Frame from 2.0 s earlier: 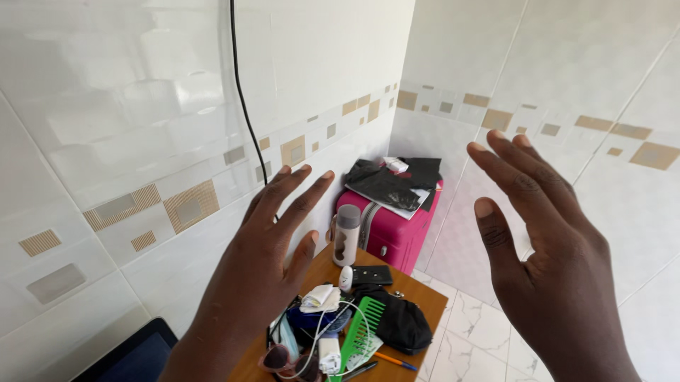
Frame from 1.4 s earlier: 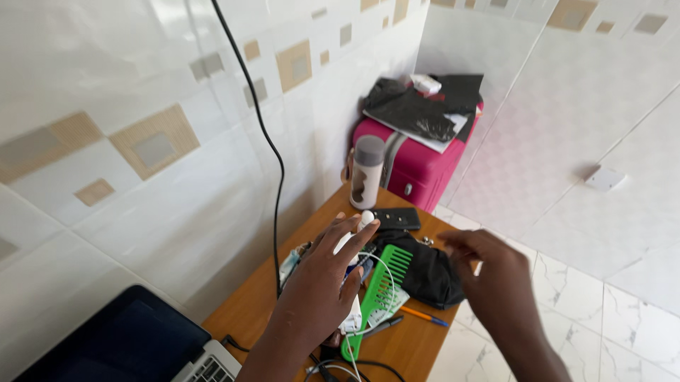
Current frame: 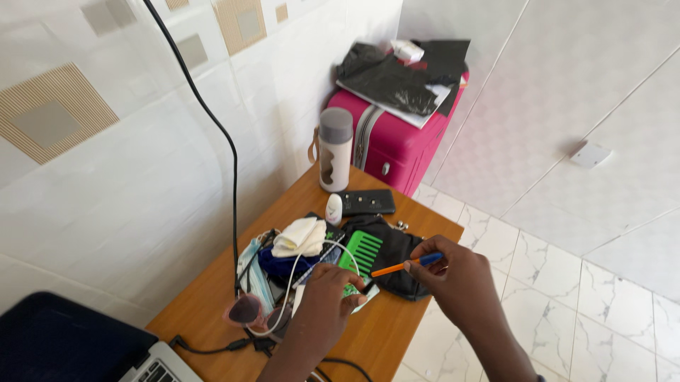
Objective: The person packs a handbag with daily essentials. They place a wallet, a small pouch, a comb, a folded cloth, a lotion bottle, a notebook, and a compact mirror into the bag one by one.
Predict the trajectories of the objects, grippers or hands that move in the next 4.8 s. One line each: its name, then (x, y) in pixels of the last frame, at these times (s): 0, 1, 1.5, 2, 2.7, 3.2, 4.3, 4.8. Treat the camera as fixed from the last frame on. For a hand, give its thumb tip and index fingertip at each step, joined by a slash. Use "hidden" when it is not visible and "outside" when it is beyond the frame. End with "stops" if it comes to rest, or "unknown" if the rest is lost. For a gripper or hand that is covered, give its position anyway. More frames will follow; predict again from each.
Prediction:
orange pen with blue cap: (405, 265) (520, 262) (533, 223) (475, 260) (437, 261) (462, 282) (620, 231) (603, 218)
black-capped pen: (362, 291) (532, 272) (522, 230) (475, 254) (432, 257) (459, 262) (641, 227) (621, 231)
black clasp pouch: (395, 258) (395, 258) (395, 258) (395, 258) (406, 271) (411, 258) (494, 259) (493, 297)
left hand: (369, 300)/(361, 284) (602, 198)/(524, 177) (559, 228)/(492, 209) (445, 237)/(430, 226) (412, 248)/(407, 237) (403, 236)/(392, 222) (502, 199)/(496, 186) (554, 231)/(522, 229)
right hand: (406, 264)/(418, 258) (558, 150)/(533, 168) (583, 140)/(512, 172) (465, 208)/(458, 226) (415, 261)/(432, 273) (425, 234)/(439, 245) (573, 229)/(560, 208) (592, 246)/(578, 219)

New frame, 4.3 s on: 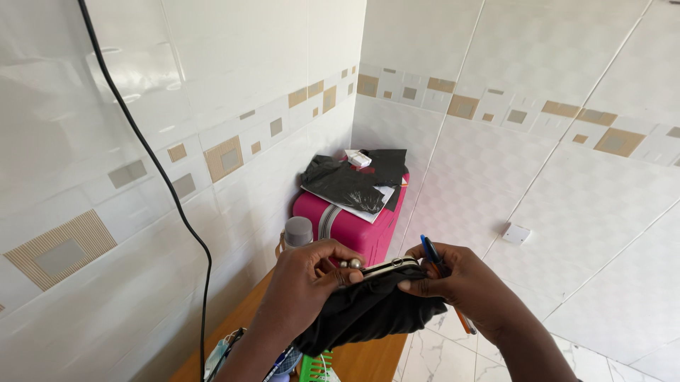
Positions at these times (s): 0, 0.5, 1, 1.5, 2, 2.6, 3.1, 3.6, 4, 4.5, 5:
orange pen with blue cap: (446, 284) (419, 279) (415, 306) (412, 281) (376, 300) hidden hidden hidden hidden hidden hidden
black-capped pen: (448, 281) (419, 285) (415, 309) (424, 266) (368, 334) hidden hidden hidden hidden hidden hidden
black clasp pouch: (370, 308) (354, 339) (333, 354) (349, 362) (345, 354) (360, 336) (345, 318) (339, 304) (353, 312) (354, 306) (349, 310)
left hand: (356, 269)/(358, 261) (357, 286)/(359, 286) (319, 297)/(308, 310) (328, 314)/(323, 322) (331, 312)/(326, 323) (335, 307)/(330, 316) (319, 272)/(317, 277) (310, 264)/(306, 254) (323, 298)/(319, 267) (326, 295)/(316, 262) (320, 311)/(317, 263)
right hand: (399, 285)/(404, 272) (394, 294)/(386, 279) (389, 318)/(383, 309) (443, 192)/(406, 197) (359, 307)/(368, 330) (331, 336)/(332, 329) (377, 272)/(424, 240) (386, 268)/(385, 309) (396, 280)/(396, 317) (396, 276)/(395, 312) (390, 282)/(390, 311)

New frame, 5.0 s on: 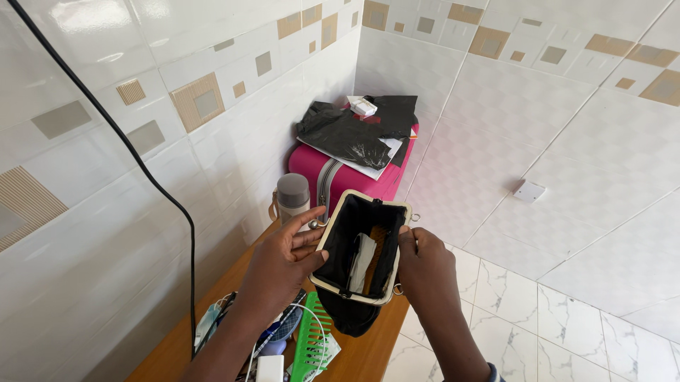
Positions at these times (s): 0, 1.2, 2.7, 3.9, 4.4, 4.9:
black clasp pouch: (359, 255) (360, 249) (327, 248) (607, 305) outside outside
left hand: (327, 255)/(323, 206) (363, 257)/(360, 216) (328, 217)/(332, 223) (543, 244)/(552, 247) outside outside
right hand: (403, 226)/(402, 257) (363, 238)/(366, 242) (358, 219)/(360, 217) (563, 313)/(595, 271) outside outside

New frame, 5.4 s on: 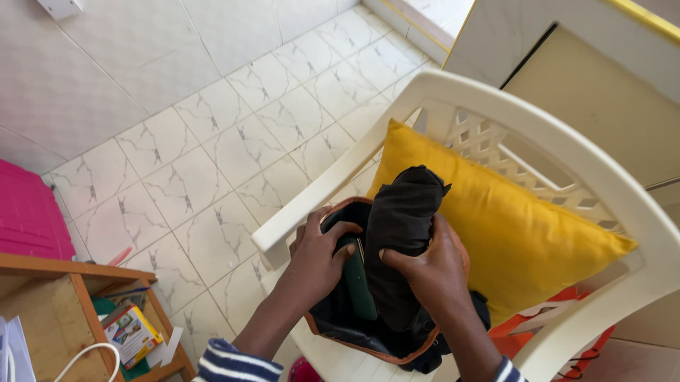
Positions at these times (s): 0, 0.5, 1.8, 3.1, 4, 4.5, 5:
black clasp pouch: (401, 244) (351, 258) (317, 303) hidden hidden hidden hidden
left hand: (354, 248)/(357, 226) (317, 255)/(339, 223) (319, 157)/(336, 87) unknown
right hand: (385, 256)/(413, 219) (341, 284)/(362, 254) (414, 96)/(413, 65) unknown

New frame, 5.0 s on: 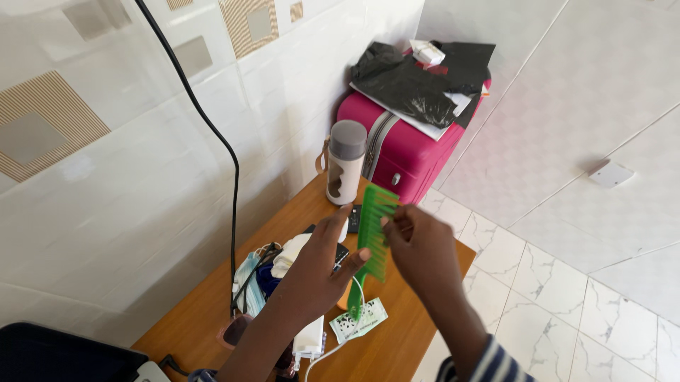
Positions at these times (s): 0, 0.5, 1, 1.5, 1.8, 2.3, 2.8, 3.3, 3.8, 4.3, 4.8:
green wide-tooth comb: (369, 244) hidden outside (570, 252) (559, 248) outside hidden hidden hidden outside outside
panda-print tissue packet: (359, 320) (359, 320) (359, 320) (359, 320) (403, 302) (512, 194) outside hidden hidden outside outside
left hand: (368, 251)/(347, 207) (505, 219)/(477, 226) (461, 275)/(434, 288) (387, 296)/(386, 287) (393, 301)/(392, 294) (442, 181)/(415, 176) outside/(649, 174) outside outside outside outside
right hand: (384, 220)/(391, 223) (673, 88)/(612, 69) (594, 192)/(525, 183) (517, 218)/(482, 216) (512, 218)/(479, 217) (666, 204)/(610, 173) outside outside unknown

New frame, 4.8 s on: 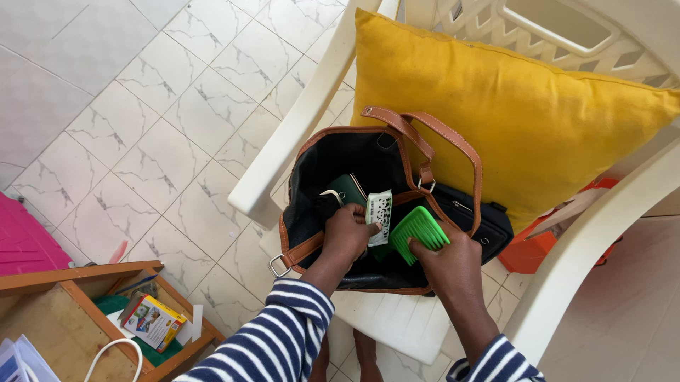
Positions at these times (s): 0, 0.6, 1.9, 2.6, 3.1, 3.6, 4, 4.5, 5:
green wide-tooth comb: (414, 236) (409, 240) (386, 245) (386, 245) hidden hidden hidden hidden hidden
panda-print tissue packet: (378, 218) (376, 224) (354, 216) (319, 243) hidden hidden hidden hidden hidden
left hand: (380, 225)/(368, 215) (373, 234)/(368, 223) (355, 226)/(331, 199) (275, 147)/(289, 117) unknown
right hand: (410, 244)/(422, 233) (414, 239)/(433, 222) (364, 229)/(370, 220) (285, 43)/(286, 13) unknown

